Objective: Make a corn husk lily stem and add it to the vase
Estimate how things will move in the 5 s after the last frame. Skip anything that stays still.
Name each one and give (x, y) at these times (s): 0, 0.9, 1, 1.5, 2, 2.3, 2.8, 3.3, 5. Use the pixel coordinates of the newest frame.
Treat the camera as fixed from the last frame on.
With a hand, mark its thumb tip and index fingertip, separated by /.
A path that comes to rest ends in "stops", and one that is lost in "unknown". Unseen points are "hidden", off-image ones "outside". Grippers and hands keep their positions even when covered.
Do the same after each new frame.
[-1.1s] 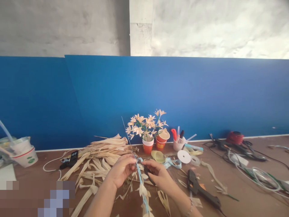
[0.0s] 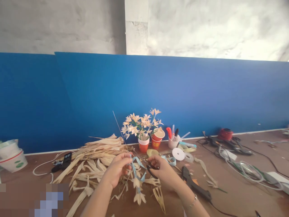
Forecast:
light blue ribbon: (144, 168) (155, 165) (156, 164) (156, 165) (155, 165) (155, 165) (155, 165) (156, 165) hidden
right hand: (148, 171)/(147, 163) (210, 183)/(208, 185) (225, 189)/(222, 189) (204, 171)/(201, 170) (165, 122)/(164, 123) (161, 121)/(162, 122) (160, 121)/(162, 121) (159, 120)/(161, 120) (157, 119)/(158, 121)

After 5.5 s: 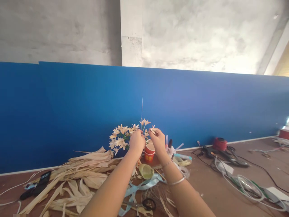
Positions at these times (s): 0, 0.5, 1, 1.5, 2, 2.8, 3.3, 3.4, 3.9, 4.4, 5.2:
corn husk lily stem wrapped in blue: (138, 154) (138, 154) (139, 153) (139, 153) (139, 153) (139, 153) (137, 158) (136, 160) (114, 188) (110, 147) (123, 153)
light blue ribbon: (142, 186) (143, 186) (143, 186) (143, 186) (143, 186) (142, 186) (142, 185) (142, 186) (137, 196) (125, 199) (125, 194)
left hand: (144, 135)/(144, 132) (141, 135)/(144, 134) (142, 135)/(144, 134) (142, 135)/(144, 134) (142, 135)/(144, 135) (143, 136)/(141, 129) (143, 136)/(143, 133) (143, 137)/(144, 135) (131, 157)/(143, 168) (127, 165)/(130, 169) (127, 166)/(127, 168)
right hand: (149, 131)/(149, 131) (148, 133)/(147, 132) (150, 131)/(148, 132) (149, 132)/(148, 133) (148, 133)/(147, 134) (148, 137)/(150, 133) (157, 143)/(157, 137) (160, 144)/(159, 137) (150, 155)/(143, 154) (131, 178)/(127, 180) (124, 174)/(126, 174)

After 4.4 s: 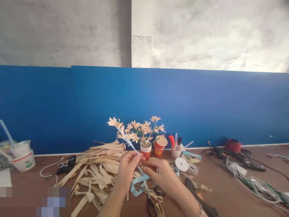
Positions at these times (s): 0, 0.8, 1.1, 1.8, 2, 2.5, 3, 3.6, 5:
corn husk lily stem wrapped in blue: (126, 139) (138, 145) (138, 144) (133, 145) (134, 144) (139, 145) (131, 151) (137, 148) (151, 155)
left hand: (142, 154)/(144, 158) (141, 155)/(141, 157) (142, 157)/(140, 161) (137, 153)/(136, 157) (135, 152)/(134, 160) (135, 153)/(136, 149) (133, 150)/(132, 152) (133, 152)/(133, 150) (150, 160)/(150, 162)
right hand: (145, 165)/(141, 167) (140, 160)/(141, 162) (142, 156)/(144, 161) (136, 165)/(137, 170) (136, 163)/(137, 168) (140, 157)/(140, 163) (134, 165)/(136, 169) (135, 160)/(136, 164) (156, 150)/(156, 155)

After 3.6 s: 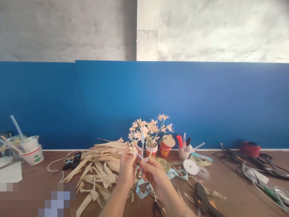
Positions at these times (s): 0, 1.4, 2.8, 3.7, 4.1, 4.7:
corn husk lily stem wrapped in blue: (142, 148) (158, 157) (160, 162) (159, 158) (156, 154) (157, 152)
light blue ribbon: (144, 186) (152, 189) (149, 181) (148, 182) (151, 180) (151, 180)
left hand: (139, 153)/(139, 150) (157, 162)/(157, 164) (159, 148)/(157, 153) (162, 153)/(157, 153) (155, 146)/(153, 149) (157, 146)/(154, 148)
right hand: (141, 161)/(142, 166) (164, 151)/(164, 157) (157, 152)/(156, 154) (162, 150)/(161, 155) (163, 150)/(162, 152) (163, 149)/(163, 152)

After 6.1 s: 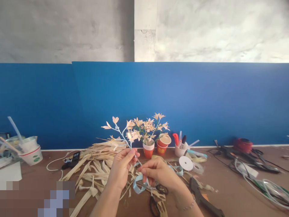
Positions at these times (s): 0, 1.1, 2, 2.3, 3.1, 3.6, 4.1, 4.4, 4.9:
corn husk lily stem wrapped in blue: (124, 135) (95, 130) (127, 131) (127, 131) (121, 131) (138, 136) (132, 133) (126, 130) (109, 128)
black-handled scissors: (154, 197) (158, 179) (143, 184) (144, 185) (145, 186) (150, 189) (141, 195) (144, 194) (151, 197)
light blue ribbon: (140, 181) (151, 172) stops
left hand: (137, 150)/(137, 150) (112, 139)/(112, 139) (133, 146)/(134, 149) (134, 147)/(134, 151) (129, 144)/(130, 148) (141, 153)/(142, 157) (137, 149)/(137, 154) (132, 146)/(132, 151) (124, 143)/(124, 143)
right hand: (140, 169)/(138, 173) (171, 186)/(162, 185) (152, 191)/(145, 189) (151, 192)/(145, 189) (154, 192)/(149, 192) (147, 193)/(151, 199) (150, 200)/(147, 200) (150, 204)/(150, 203) (152, 197)/(148, 208)

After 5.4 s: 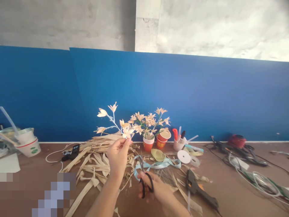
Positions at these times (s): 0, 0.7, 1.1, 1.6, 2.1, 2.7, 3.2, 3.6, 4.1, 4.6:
corn husk lily stem wrapped in blue: (115, 124) (117, 124) (119, 127) (113, 129) (110, 129) (110, 129) (104, 129) (110, 127) (146, 135) (161, 138)
black-handled scissors: (144, 177) (145, 173) (145, 176) (149, 173) (152, 170) (154, 170) (149, 182) (143, 195) stops
left hand: (130, 139)/(130, 141) (132, 140)/(132, 142) (132, 141)/(133, 144) (130, 141)/(130, 143) (127, 139)/(127, 142) (128, 139)/(127, 142) (122, 137)/(122, 139) (126, 137)/(126, 139) (148, 150)/(149, 151) (151, 155)/(154, 150)
right hand: (140, 171)/(138, 178) (139, 170)/(140, 177) (141, 174)/(143, 178) (147, 171)/(146, 176) (152, 166)/(149, 169) (152, 166)/(151, 170) (143, 181)/(148, 179) (144, 211)/(145, 194) (160, 147)/(163, 136) (157, 136)/(159, 142)

